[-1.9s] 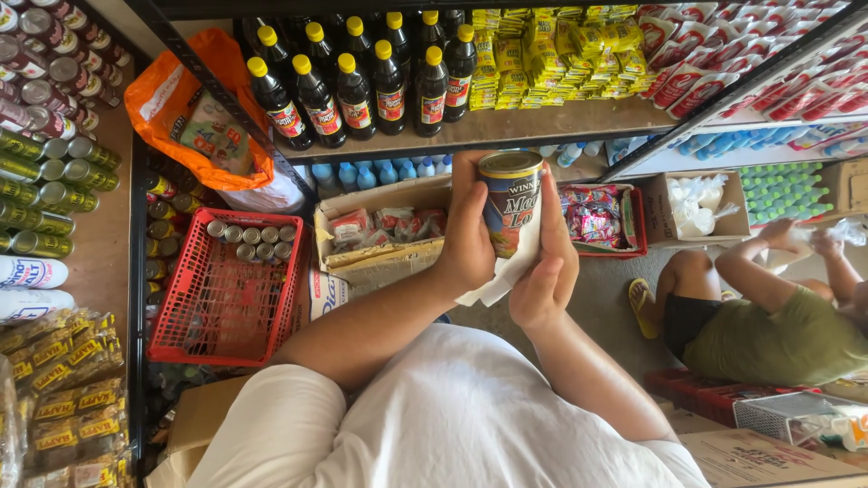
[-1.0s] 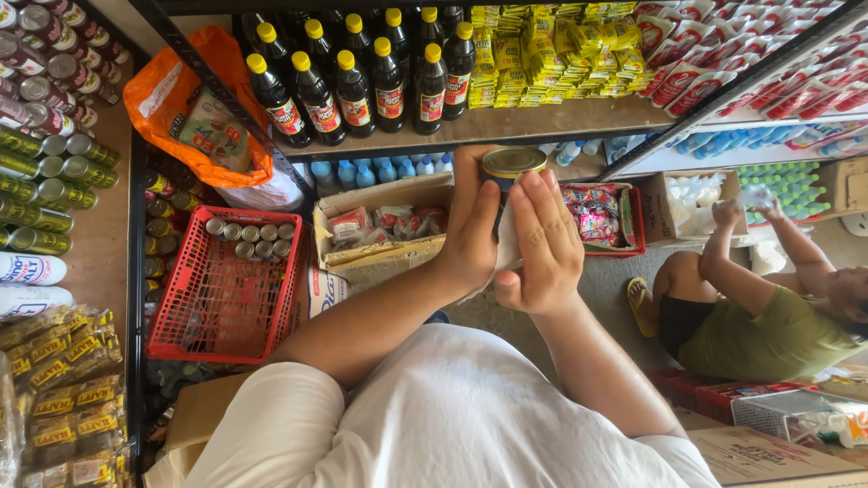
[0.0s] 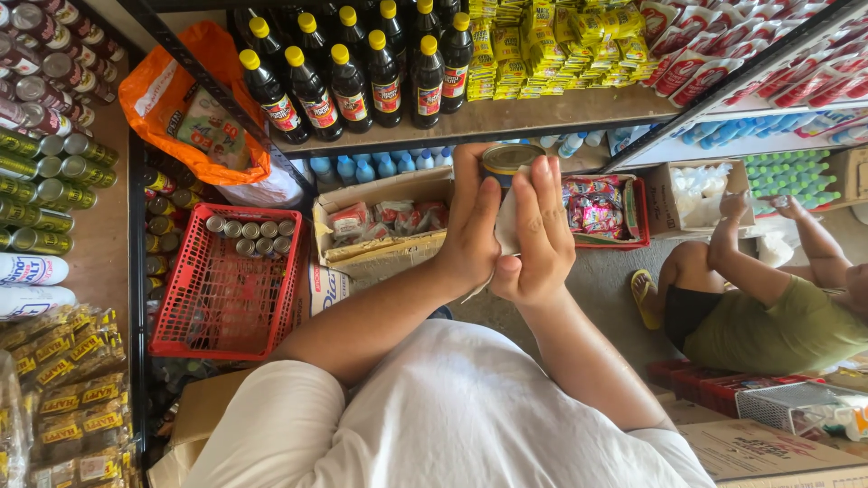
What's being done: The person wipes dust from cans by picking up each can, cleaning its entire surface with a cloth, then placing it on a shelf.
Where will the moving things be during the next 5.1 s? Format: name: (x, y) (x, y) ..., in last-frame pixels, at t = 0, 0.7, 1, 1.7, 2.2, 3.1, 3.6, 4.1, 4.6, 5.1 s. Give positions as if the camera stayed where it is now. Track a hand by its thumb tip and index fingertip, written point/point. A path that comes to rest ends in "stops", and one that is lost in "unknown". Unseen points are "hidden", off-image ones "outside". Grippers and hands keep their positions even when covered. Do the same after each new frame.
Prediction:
blue meat loaf can: (510, 190) (501, 186) (512, 188) (497, 189) (519, 197) (463, 179) (407, 169) (343, 153) (324, 158) (308, 160)
white wiping cloth: (506, 233) (515, 220) (522, 213) (506, 229) (529, 240) (473, 234) (418, 215) (343, 200) (306, 195) (294, 191)
left hand: (484, 181)/(500, 150) (468, 165)/(490, 147) (490, 174)/(514, 141) (504, 183)/(495, 149) (491, 175)/(523, 137) (438, 163)/(460, 118) (385, 153)/(415, 119) (321, 139)/(352, 107) (312, 142)/(344, 113) (290, 135)/(322, 116)
right hand: (512, 252)/(528, 176) (520, 261)/(537, 175) (531, 252)/(554, 155) (498, 277)/(526, 190) (527, 274)/(550, 181) (473, 284)/(488, 204) (409, 266)/(434, 188) (324, 255)/(355, 177) (281, 247)/(314, 180) (277, 223)/(295, 171)

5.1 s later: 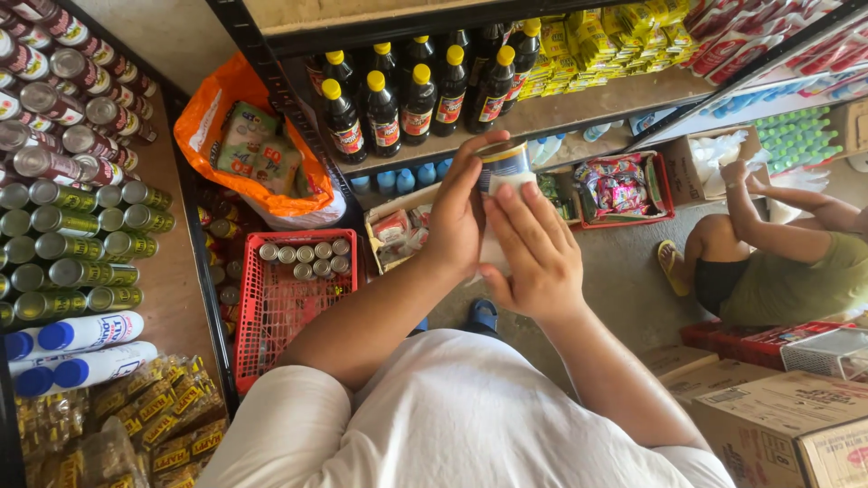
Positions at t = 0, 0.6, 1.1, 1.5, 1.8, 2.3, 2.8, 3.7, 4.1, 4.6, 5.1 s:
blue meat loaf can: (505, 184) (524, 203) (517, 180) (525, 183) (539, 191) (535, 219) (495, 154) (453, 170) (506, 177) (558, 151) (636, 150)
white wiping cloth: (499, 220) (533, 246) (527, 211) (532, 206) (556, 201) (547, 257) (528, 179) (625, 171) (529, 220) (572, 193) (659, 167)
left hand: (476, 162)/(503, 137) (511, 211)/(522, 164) (504, 172)/(507, 139) (530, 192)/(531, 148) (547, 208)/(540, 171) (539, 223)/(538, 196) (492, 168)/(500, 117) (426, 150)/(451, 114) (475, 136)/(512, 117) (527, 130)/(551, 93) (638, 141)/(632, 111)
right hand: (483, 255)/(498, 198) (570, 174)/(532, 147) (513, 208)/(553, 158) (515, 203)/(567, 141) (527, 202)/(558, 144) (521, 242)/(538, 163) (570, 207)/(548, 201) (644, 182)/(654, 178) (533, 240)/(542, 197) (560, 252)/(571, 184) (649, 220)/(674, 142)

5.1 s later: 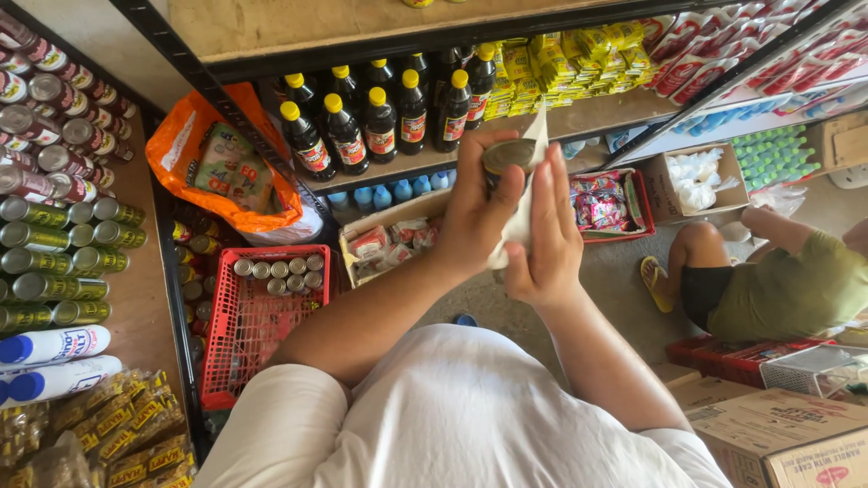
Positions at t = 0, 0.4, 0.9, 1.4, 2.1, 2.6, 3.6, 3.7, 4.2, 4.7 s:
blue meat loaf can: (507, 179) (533, 166) (551, 143) (530, 140) (517, 148) (502, 144) (503, 153) (507, 154) (501, 156) (533, 175)
white wiping cloth: (523, 197) (542, 216) (562, 182) (548, 184) (540, 169) (510, 158) (521, 159) (525, 155) (523, 159) (558, 151)
left hand: (508, 170)/(514, 139) (530, 160)/(523, 122) (552, 138)/(550, 105) (498, 123)/(519, 99) (511, 147)/(508, 109) (477, 142)/(492, 109) (490, 148)/(496, 125) (493, 153)/(500, 128) (481, 154)/(490, 128) (535, 206)/(521, 139)
right hand: (516, 249)/(537, 173) (557, 212)/(577, 156) (560, 197)/(599, 142) (550, 197)/(574, 153) (538, 169)/(555, 148) (530, 176)/(531, 133) (509, 178)/(531, 136) (502, 175)/(525, 132) (503, 190)/(513, 164) (584, 168)/(560, 128)

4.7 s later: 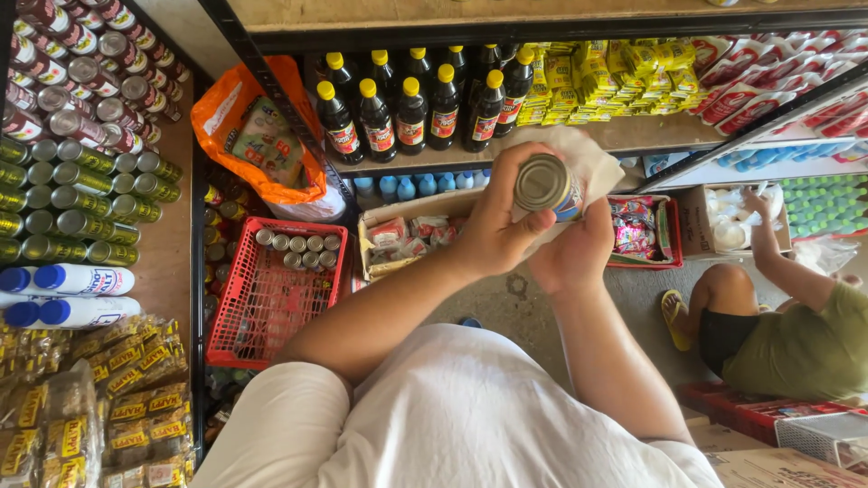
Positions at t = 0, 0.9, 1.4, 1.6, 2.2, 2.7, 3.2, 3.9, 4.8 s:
blue meat loaf can: (549, 188) (548, 203) (548, 250) (542, 262) (523, 207) (518, 209) (521, 235) (538, 253) (489, 233)
white wiping cloth: (580, 169) (564, 209) (527, 248) (520, 254) (540, 243) (541, 240) (519, 281) (523, 284) (495, 223)
left hand: (546, 219)/(544, 152) (544, 226)/(545, 161) (537, 288)/(572, 227) (528, 297)/(570, 243) (530, 249)/(520, 173) (520, 248)/(512, 173) (538, 277)/(533, 206) (545, 290)/(554, 221) (498, 248)/(518, 206)
right hand: (604, 190)/(587, 147) (598, 223)/(562, 173) (578, 216)/(546, 214) (563, 228)/(523, 221) (584, 245)/(545, 193) (596, 237)/(554, 193) (554, 239)/(536, 220) (568, 237)/(545, 213) (506, 260)/(507, 204)

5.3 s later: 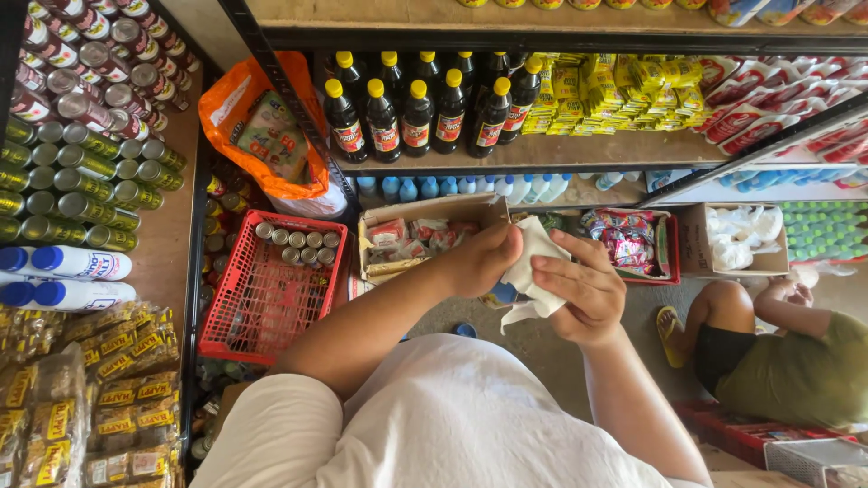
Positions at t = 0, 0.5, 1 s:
blue meat loaf can: (513, 275) (579, 264) (629, 268)
white wiping cloth: (534, 271) (600, 276) (637, 282)
left hand: (514, 239)/(542, 254) (584, 253)/(581, 263) (661, 288)/(629, 265)
right hand: (547, 284)/(541, 276) (589, 286)/(607, 247) (631, 296)/(651, 257)

